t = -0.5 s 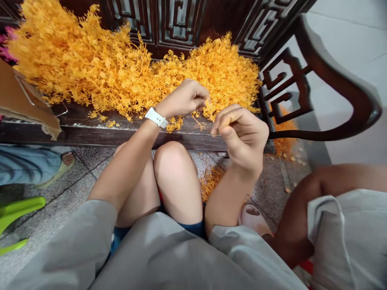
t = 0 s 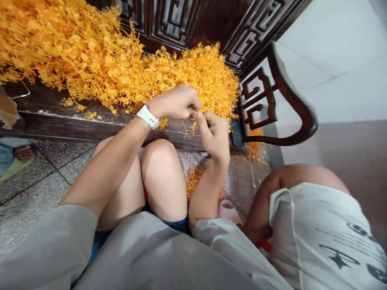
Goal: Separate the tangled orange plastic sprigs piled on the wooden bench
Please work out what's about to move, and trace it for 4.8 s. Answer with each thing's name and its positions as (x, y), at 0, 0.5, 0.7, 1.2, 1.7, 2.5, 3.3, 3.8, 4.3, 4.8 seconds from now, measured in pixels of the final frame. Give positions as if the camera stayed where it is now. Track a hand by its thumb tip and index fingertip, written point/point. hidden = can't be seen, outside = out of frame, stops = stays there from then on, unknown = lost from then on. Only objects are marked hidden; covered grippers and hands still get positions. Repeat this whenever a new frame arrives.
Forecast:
orange plastic sprig: (190, 124) (175, 103) (169, 94) (189, 56) (172, 54) (176, 123) (185, 121) (179, 118) (183, 106) (167, 91)
right hand: (198, 118)/(202, 137) (223, 101)/(206, 106) (209, 110)/(204, 113) (191, 105)/(199, 102) (197, 106)/(191, 107) (204, 107)/(197, 116) (203, 110)/(204, 108) (191, 110)/(198, 107) (195, 108)/(194, 112) (237, 131)/(222, 127)

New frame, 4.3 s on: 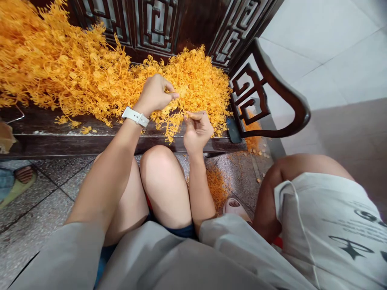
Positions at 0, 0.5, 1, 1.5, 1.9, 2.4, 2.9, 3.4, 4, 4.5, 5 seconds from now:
orange plastic sprig: (174, 113) (157, 100) (157, 102) (157, 106) (157, 102) (167, 117) (171, 125) (147, 53) (175, 119) (176, 122) (153, 55)
left hand: (180, 99)/(175, 100) (167, 78)/(162, 82) (167, 81)/(163, 84) (170, 86)/(163, 88) (169, 86)/(164, 87) (187, 104)/(176, 106) (189, 115)/(183, 113) (155, 41)/(154, 61) (200, 94)/(190, 101) (200, 109)/(189, 106) (164, 50)/(152, 65)
right hand: (186, 113)/(186, 117) (225, 134)/(213, 129) (200, 113)/(203, 108) (197, 116)/(207, 103) (198, 114)/(201, 110) (199, 111)/(199, 105) (196, 110)/(196, 118) (214, 108)/(210, 105) (188, 110)/(186, 110) (189, 110)/(185, 112) (195, 162)/(191, 158)

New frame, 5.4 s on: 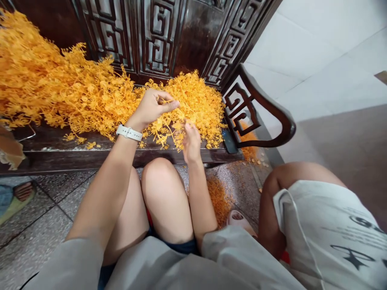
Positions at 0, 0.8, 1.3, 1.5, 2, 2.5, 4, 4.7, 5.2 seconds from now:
orange plastic sprig: (166, 123) (162, 76) (172, 69) (174, 121) (138, 64) (149, 79) (164, 134) (165, 131) (169, 133)
left hand: (185, 105)/(175, 107) (171, 76)/(162, 87) (164, 75)/(166, 92) (184, 96)/(177, 107) (142, 71)/(137, 86) (146, 69)/(146, 89) (180, 114)/(173, 122) (176, 105)/(172, 114) (175, 107)/(173, 115)
right hand: (187, 125)/(183, 125) (194, 207)/(188, 199) (192, 125)/(176, 125) (178, 129)/(173, 135) (218, 169)/(229, 185) (198, 125)/(181, 131) (174, 131)/(169, 136) (177, 129)/(175, 141) (176, 129)/(180, 143)

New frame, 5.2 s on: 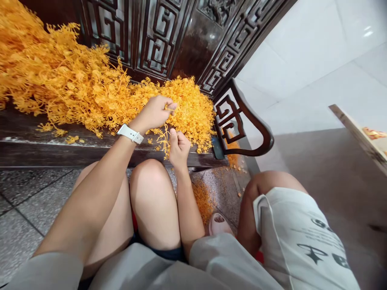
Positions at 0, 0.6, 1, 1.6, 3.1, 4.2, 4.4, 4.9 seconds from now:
orange plastic sprig: (164, 133) (150, 95) (144, 78) (165, 132) (160, 136) (156, 116) (155, 113) (162, 112)
left hand: (173, 107)/(170, 115) (153, 90)/(153, 96) (150, 69)/(150, 90) (177, 112)/(171, 117) (163, 122)/(167, 127) unknown
right hand: (172, 129)/(175, 145) (223, 142)/(217, 162) (230, 117)/(212, 115) (200, 106)/(194, 115) (186, 136)/(181, 137) (188, 158)/(192, 170) (252, 262)/(220, 230) (177, 154)/(178, 160)

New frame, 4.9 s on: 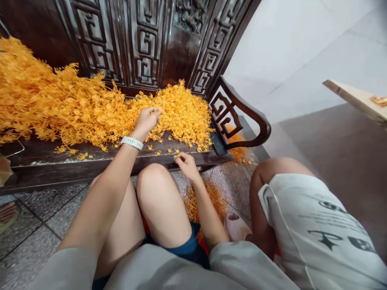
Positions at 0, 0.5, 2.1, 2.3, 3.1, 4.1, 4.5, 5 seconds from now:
orange plastic sprig: hidden hidden hidden hidden (165, 94) (181, 90) (212, 81) (163, 94)
left hand: (162, 108)/(162, 115) (161, 109)/(160, 111) (120, 121)/(114, 107) (131, 122)/(121, 108) (121, 116)/(110, 105) (130, 119)/(128, 95) (117, 112)/(103, 92) (165, 96)/(165, 100)
right hand: (176, 157)/(178, 162) (183, 138)/(180, 137) (136, 108)/(141, 115) (134, 114)/(136, 120) (172, 87)/(178, 94) (195, 82)/(193, 86) (219, 78)/(216, 88) (168, 107)/(165, 100)

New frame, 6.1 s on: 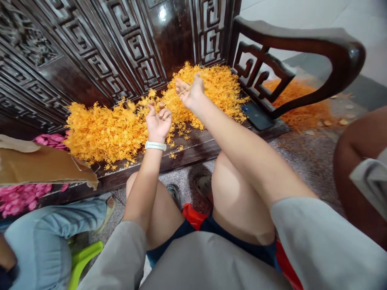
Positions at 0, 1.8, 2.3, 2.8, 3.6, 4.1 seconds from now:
orange plastic sprig: (151, 103) (155, 91) (155, 92) (155, 94) (154, 98) (154, 101)
left hand: (150, 101)/(156, 102) (161, 98)/(155, 98) (147, 90)/(156, 93) (155, 94)/(158, 96) (165, 99)/(157, 102) (164, 102)/(164, 107)

